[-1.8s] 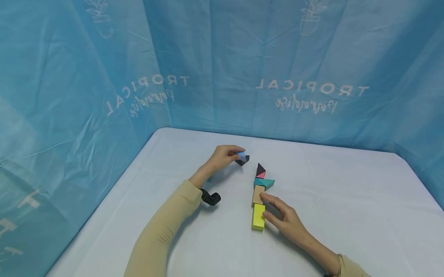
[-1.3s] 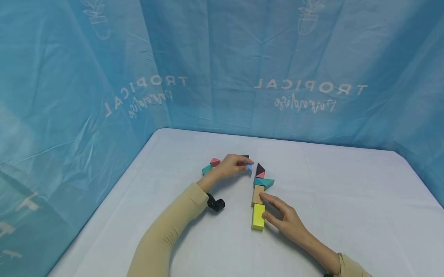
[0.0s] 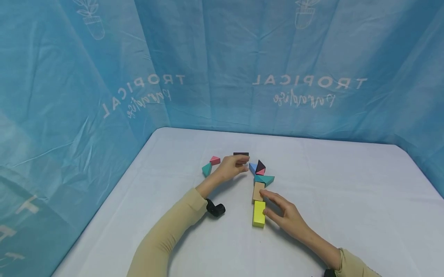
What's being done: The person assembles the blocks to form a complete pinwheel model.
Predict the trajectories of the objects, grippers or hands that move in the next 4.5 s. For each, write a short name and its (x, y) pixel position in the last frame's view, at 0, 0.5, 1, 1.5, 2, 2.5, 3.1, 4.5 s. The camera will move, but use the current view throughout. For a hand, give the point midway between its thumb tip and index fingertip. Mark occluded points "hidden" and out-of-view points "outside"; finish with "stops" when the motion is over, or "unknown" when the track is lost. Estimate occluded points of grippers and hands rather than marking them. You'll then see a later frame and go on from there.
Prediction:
left hand: (244, 163) (243, 174) (248, 180) (245, 163) (252, 161) (256, 162) (259, 165) (203, 170)

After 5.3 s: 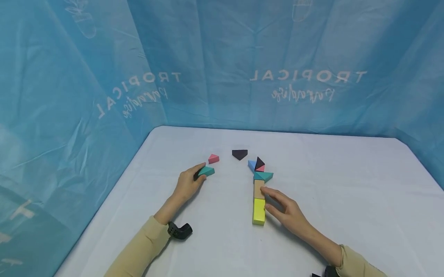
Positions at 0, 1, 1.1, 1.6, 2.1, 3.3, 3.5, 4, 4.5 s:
teal triangle block: (206, 171) (242, 162) (242, 163) (243, 168) (246, 166) stops
left hand: (202, 169) (237, 160) (238, 161) (239, 164) (241, 163) (219, 145) (211, 149) (208, 156) (208, 158)

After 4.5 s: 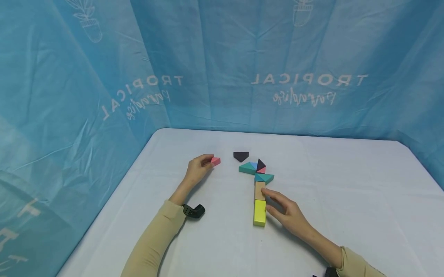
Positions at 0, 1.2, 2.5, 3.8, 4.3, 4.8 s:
small pink triangle block: (216, 161) (215, 161) (248, 178) (249, 175) stops
left hand: (209, 160) (211, 161) (242, 178) (244, 174) (244, 170) (235, 151)

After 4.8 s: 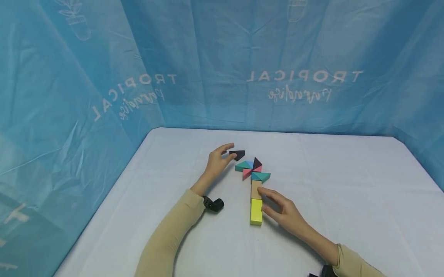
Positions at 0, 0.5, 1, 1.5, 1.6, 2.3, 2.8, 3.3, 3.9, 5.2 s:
black triangle block: (238, 155) (235, 153) (229, 156) (226, 155) (225, 155) (223, 154) (222, 152) (239, 166) (245, 177) hidden
left hand: (231, 150) (233, 149) (227, 150) (220, 149) (219, 149) (217, 155) (218, 154) (232, 169) (239, 179) unknown

